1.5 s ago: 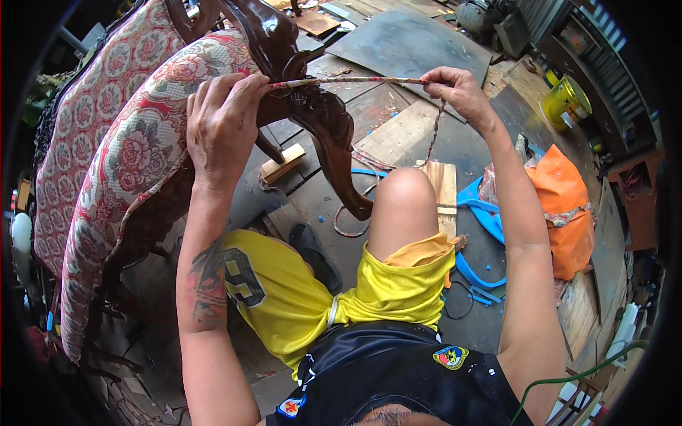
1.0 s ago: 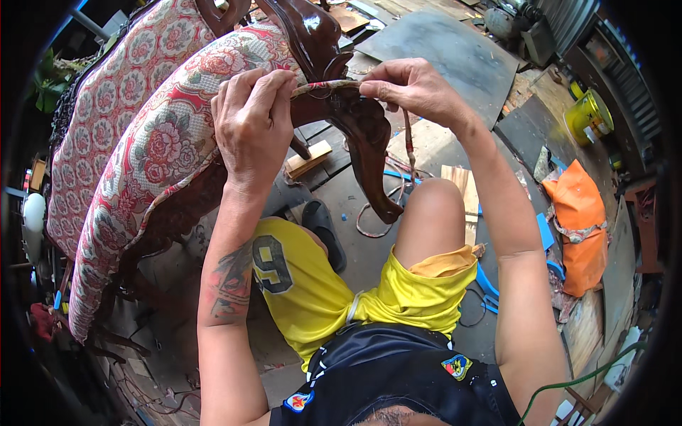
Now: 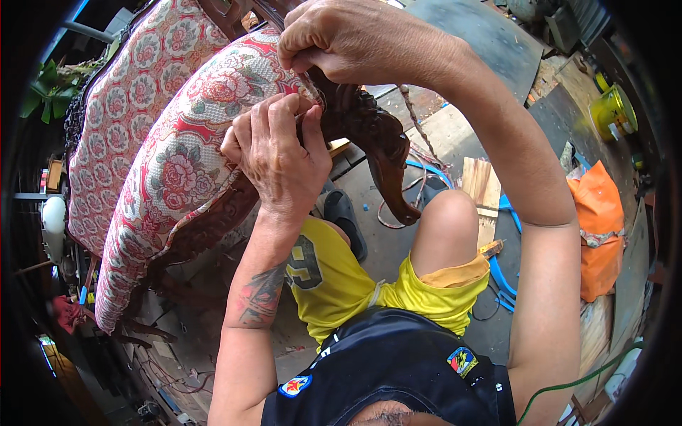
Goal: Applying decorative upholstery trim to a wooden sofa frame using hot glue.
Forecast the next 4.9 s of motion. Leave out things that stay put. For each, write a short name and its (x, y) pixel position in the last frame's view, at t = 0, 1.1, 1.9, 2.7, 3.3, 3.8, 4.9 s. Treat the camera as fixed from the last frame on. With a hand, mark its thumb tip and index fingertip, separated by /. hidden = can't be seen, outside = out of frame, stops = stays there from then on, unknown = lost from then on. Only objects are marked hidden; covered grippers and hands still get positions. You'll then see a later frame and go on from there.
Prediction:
floral fabric trim cord: (309, 83) (340, 56) (364, 63) (352, 59) (343, 59) (345, 57) (384, 111)
left hand: (314, 110)/(302, 103) (304, 101)/(306, 93) (299, 96)/(316, 79) (285, 81)/(306, 71) (298, 76)/(292, 68) (301, 72)/(289, 65) (346, 190)/(355, 181)
right hand: (312, 59)/(317, 59) (330, 116)/(332, 109) (323, 112)/(334, 114) (325, 114)/(333, 116) (324, 120)/(331, 116) (327, 121)/(324, 114) (429, 150)/(425, 146)

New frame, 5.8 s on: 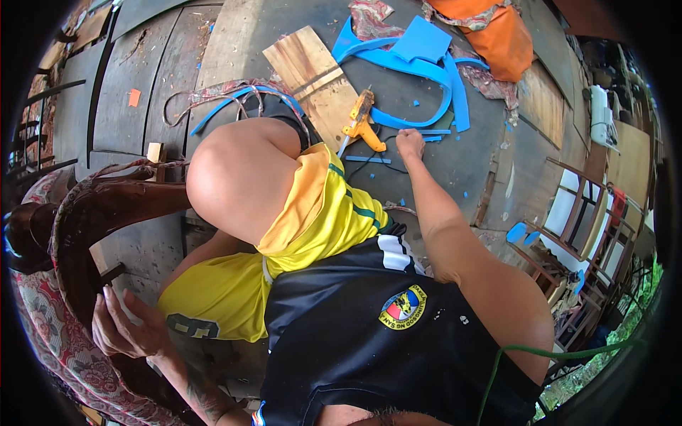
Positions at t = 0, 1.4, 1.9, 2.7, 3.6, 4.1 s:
yellow hot glue gun: (360, 120) (82, 233) (85, 247) (71, 266) (69, 261) (71, 253)
left hand: (119, 291)/(103, 288) (90, 304)/(80, 303) (111, 270)/(89, 237) (109, 261)/(90, 234) (105, 264)/(92, 237) unknown
right hand: (398, 129)/(400, 131) (138, 280)/(107, 227) (133, 286)/(117, 265) (118, 292)/(111, 264) (116, 278)/(111, 260) (117, 272)/(117, 255)

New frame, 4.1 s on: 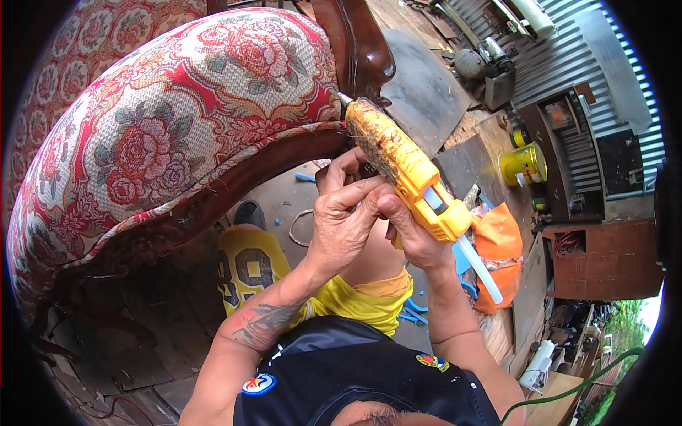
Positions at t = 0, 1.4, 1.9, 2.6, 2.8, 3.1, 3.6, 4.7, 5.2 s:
yellow hot glue gun: (405, 168) (407, 173) (408, 176) (408, 181) (409, 183) stops
right hand: (372, 203)/(378, 199) (375, 209)/(377, 201) (375, 212)/(376, 206) (378, 223)/(373, 209) (380, 226)/(370, 209) (379, 226)/(372, 209) (378, 222)/(379, 211) (382, 216)/(385, 212) (388, 216)/(389, 216)

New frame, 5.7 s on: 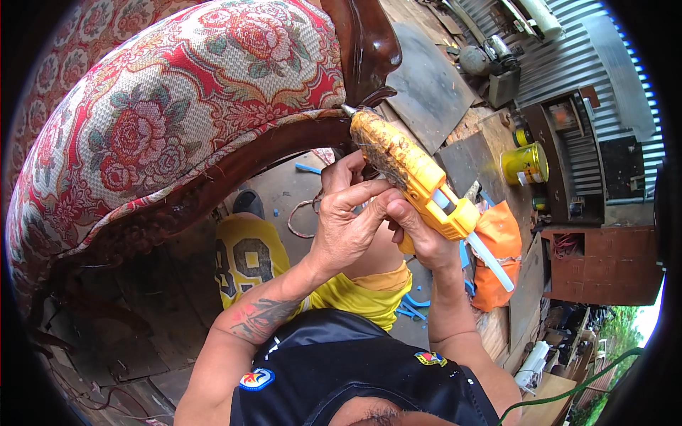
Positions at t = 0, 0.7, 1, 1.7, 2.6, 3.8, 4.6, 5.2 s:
floral fabric trim cord: (330, 113) (330, 113) (330, 113) (330, 113) (330, 113) (330, 113) (362, 110) (387, 60)
yellow hot glue gun: (411, 175) (414, 177) (404, 170) (425, 179) (548, 247) (427, 268) stops
left hand: (397, 202)/(398, 184) (396, 203)/(396, 187) (393, 200)/(392, 189) (390, 201)/(395, 185) (335, 190)/(347, 187) (361, 335)/(307, 274) unknown
right hand: (388, 205)/(385, 202) (400, 209)/(393, 200) (392, 203)/(384, 198) (418, 220)/(401, 212) (549, 240)/(545, 230) (389, 140)/(381, 118) (389, 136)/(381, 123) (438, 93)/(443, 82)

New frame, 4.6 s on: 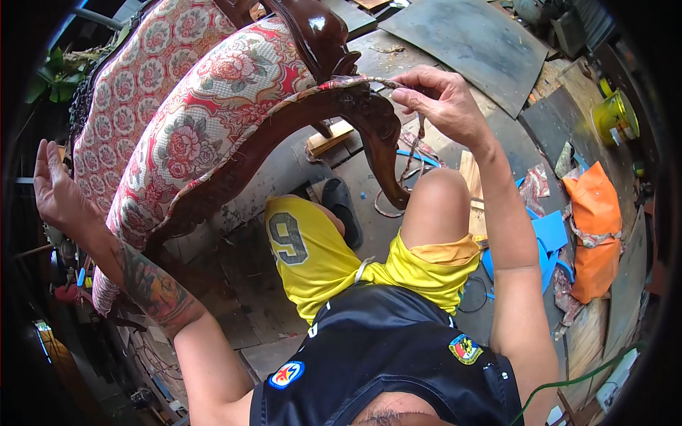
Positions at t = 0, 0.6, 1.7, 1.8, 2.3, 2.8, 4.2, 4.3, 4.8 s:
floral fabric trim cord: (373, 80) (346, 31) (328, 50) (324, 52) (318, 58) (355, 33) (331, 38) (324, 40) (323, 42)
left hand: (55, 138)/(49, 136) (329, 58)/(333, 39) (302, 64)/(305, 50) (296, 64)/(296, 53) (286, 58)/(291, 44) (328, 41)/(328, 28) (290, 34)/(303, 25) (292, 36)/(302, 27) (281, 38)/(290, 27)
right hand: (396, 96)/(389, 86) (361, 37)/(361, 26) (333, 125)/(315, 86) (334, 124)/(316, 87) (334, 128)/(316, 88) (338, 128)/(316, 86) (343, 120)/(322, 88) stops

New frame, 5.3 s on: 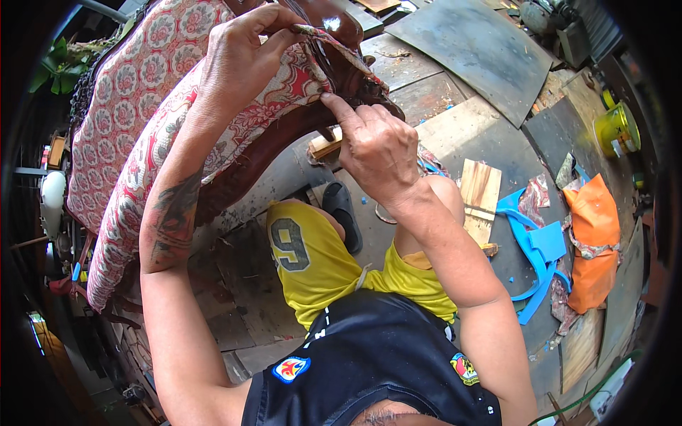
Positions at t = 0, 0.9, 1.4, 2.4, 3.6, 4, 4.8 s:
left hand: (286, 33)/(296, 21) (292, 30)/(294, 18) (291, 29)/(299, 21) (300, 26)/(306, 25) (286, 28)/(283, 19) (287, 28)/(283, 21) (291, 28)/(287, 24)

